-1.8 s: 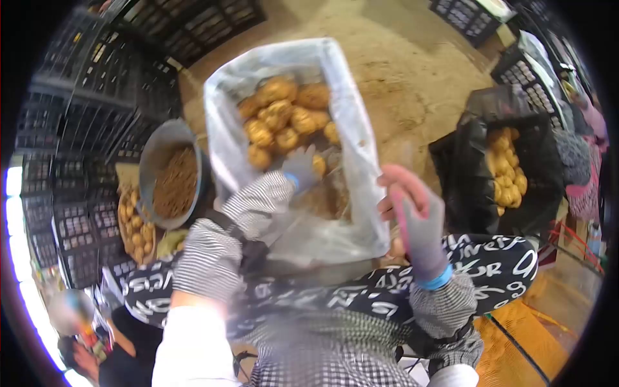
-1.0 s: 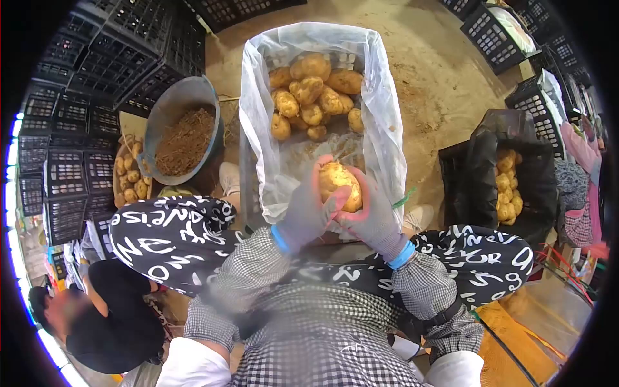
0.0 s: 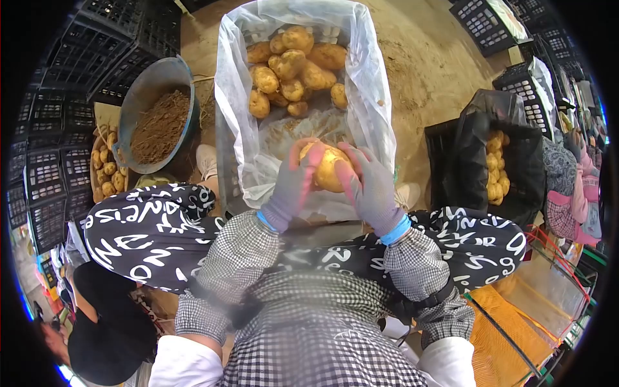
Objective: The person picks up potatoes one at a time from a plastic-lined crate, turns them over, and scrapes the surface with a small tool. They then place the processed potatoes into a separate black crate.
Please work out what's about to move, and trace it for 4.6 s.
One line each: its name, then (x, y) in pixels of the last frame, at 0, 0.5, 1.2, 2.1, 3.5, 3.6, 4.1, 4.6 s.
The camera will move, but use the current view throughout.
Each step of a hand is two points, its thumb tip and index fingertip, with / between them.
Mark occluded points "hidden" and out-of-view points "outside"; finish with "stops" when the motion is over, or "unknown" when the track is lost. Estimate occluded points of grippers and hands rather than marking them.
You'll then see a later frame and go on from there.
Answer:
round yellow potato: (327, 166) (331, 157) (326, 154) (328, 157) (334, 153) (335, 154) (314, 165) (120, 232)
left hand: (316, 144)/(320, 143) (306, 138)/(335, 145) (317, 144)/(328, 139) (297, 135)/(326, 142) (344, 195)/(316, 113) (345, 192)/(322, 118) (313, 168)/(305, 131) (111, 226)/(109, 227)
right hand: (341, 167)/(347, 144) (341, 157)/(344, 136) (325, 180)/(343, 135) (329, 179)/(350, 131) (334, 195)/(358, 126) (334, 193)/(358, 128) (327, 201)/(335, 141) (338, 145)/(339, 122)

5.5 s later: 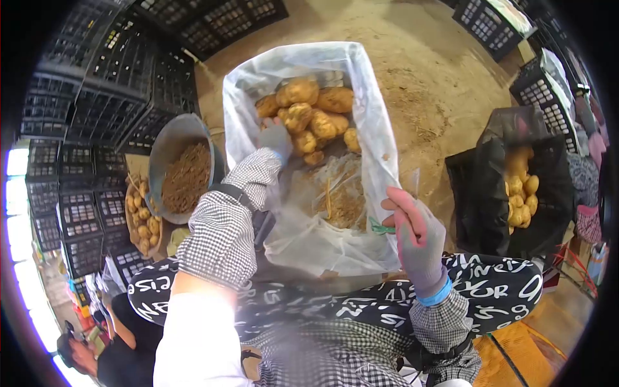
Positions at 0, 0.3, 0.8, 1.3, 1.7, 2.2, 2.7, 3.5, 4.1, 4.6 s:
large oblong potato: (273, 126) (282, 144) (342, 224) (339, 229) (341, 232) (330, 235) (335, 235) (343, 224) (333, 242) (333, 240)
small scraping knife with green cord: (411, 192) (415, 198) (394, 205) (397, 208) (398, 204) (382, 204) (384, 197) (420, 190) hidden hidden
left hand: (290, 144)/(279, 121) (285, 140)/(280, 129) (325, 265)/(321, 199) (324, 264)/(314, 202) (323, 268)/(319, 202) (310, 256)/(311, 211) (317, 277)/(312, 213) (272, 250)/(287, 226) (321, 285)/(315, 224) (313, 267)/(315, 216)
right hand: (399, 213)/(392, 191) (400, 223)/(395, 203) (378, 243)/(375, 198) (350, 279)/(377, 194) (348, 274)/(377, 195) (346, 274)/(358, 205) (343, 277)/(360, 196) (341, 250)/(384, 197) (347, 264)/(361, 210) (363, 239)/(359, 215)

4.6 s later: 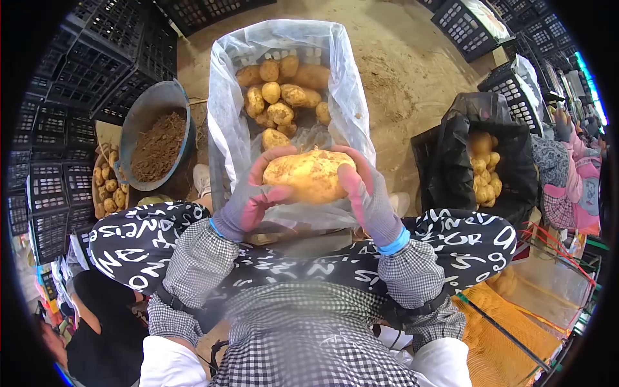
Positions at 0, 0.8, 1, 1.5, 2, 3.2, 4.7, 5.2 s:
large oblong potato: (309, 176) (61, 251) (130, 247) hidden hidden hidden hidden hidden
oval yellow potato: (280, 113) (280, 113) (280, 113) (280, 113) (280, 113) (322, 167) (330, 171) (328, 177)
left hand: (293, 190)/(294, 150) (67, 280)/(59, 262) (126, 249)/(123, 247) (179, 235)/(173, 234) (91, 148)/(99, 140) (332, 191)/(313, 128) (312, 186)/(310, 144) (324, 199)/(320, 144)
right hand: (340, 170)/(336, 151) (356, 142)/(351, 130) (356, 148)/(353, 137) (372, 146)/(368, 135) (361, 149)/(348, 135) (346, 160)/(321, 157) (337, 162)/(312, 152) (353, 149)/(333, 148)

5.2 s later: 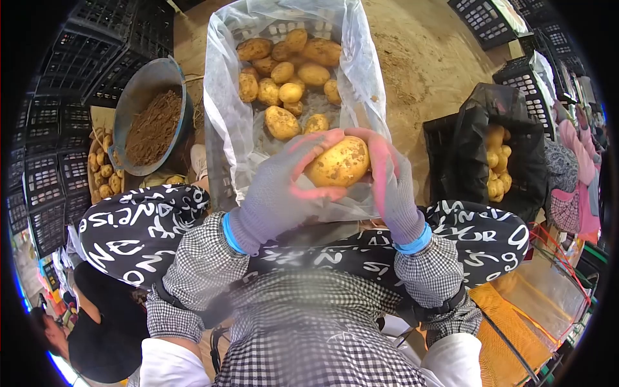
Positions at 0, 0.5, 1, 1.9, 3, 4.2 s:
oval yellow potato: (339, 163) (340, 173) (322, 152) (578, 253) hidden hidden
long mottled potato: (316, 125) (316, 125) (316, 125) (314, 121) (339, 157) (324, 153)
left hand: (341, 197)/(338, 132) (344, 206)/(345, 142) (324, 160)/(321, 123) (322, 131)/(310, 112) (320, 165)/(329, 130) (317, 190)/(315, 125)
right hand: (376, 140)/(352, 136) (367, 148)/(358, 146) (370, 141)/(369, 125) (583, 282)/(589, 249) (356, 198)/(368, 116) (378, 138)/(358, 124)

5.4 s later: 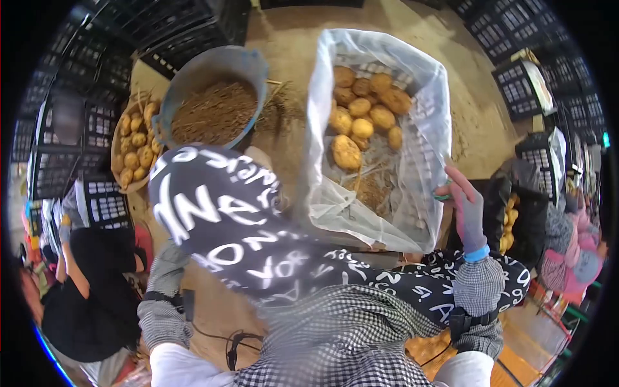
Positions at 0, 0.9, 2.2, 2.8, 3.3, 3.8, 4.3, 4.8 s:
small smooth round potato: (362, 128) (404, 136) (434, 184) (420, 191) (415, 193) (465, 192) hidden hidden
roundish blemished potato: (382, 117) (382, 117) (382, 117) (382, 117) (382, 117) (382, 117) (387, 117) (414, 193)
small scraping knife with green cord: (449, 164) (478, 172) hidden hidden hidden hidden (523, 183) (507, 179)
left hand: (180, 191)/(178, 193) (419, 129)/(418, 128) (465, 199)/(454, 166) (436, 164)/(440, 174) (428, 161)/(434, 176) (411, 158)/(399, 150) (386, 109)/(383, 113) (442, 208)/(420, 179)
right hand: (453, 185)/(446, 173) (464, 195)/(468, 176) (450, 211)/(461, 178) (448, 204)/(446, 179) (447, 183)/(432, 178) (472, 192)/(472, 177) (521, 203)/(517, 188) (425, 217)/(443, 171)

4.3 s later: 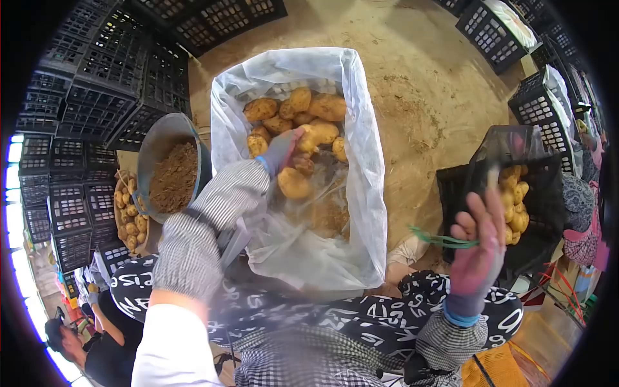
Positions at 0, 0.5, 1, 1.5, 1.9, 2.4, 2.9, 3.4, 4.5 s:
roundish blemished potato: (318, 134) (313, 241) (310, 243) (298, 226) (314, 228) (307, 229) (310, 235) (320, 258) (310, 241)
small scraping knife with green cord: (492, 184) (452, 191) (400, 200) (341, 209) (288, 244) (289, 235) (324, 226) (328, 237) (341, 225)
left hand: (302, 131)/(308, 133) (305, 275)/(304, 229) (280, 272)/(292, 235) (295, 266)/(279, 211) (305, 267)/(293, 215) (303, 259)/(289, 215) (282, 252)/(290, 225) (288, 279)/(290, 262) (314, 274)/(290, 224)
right hand: (490, 219)/(486, 192) (308, 277)/(309, 225) (305, 271)/(303, 233) (337, 248)/(339, 214) (309, 264)/(307, 232) (305, 263)/(297, 237) (310, 264)/(311, 225) (293, 289)/(298, 236) (327, 264)/(337, 224)

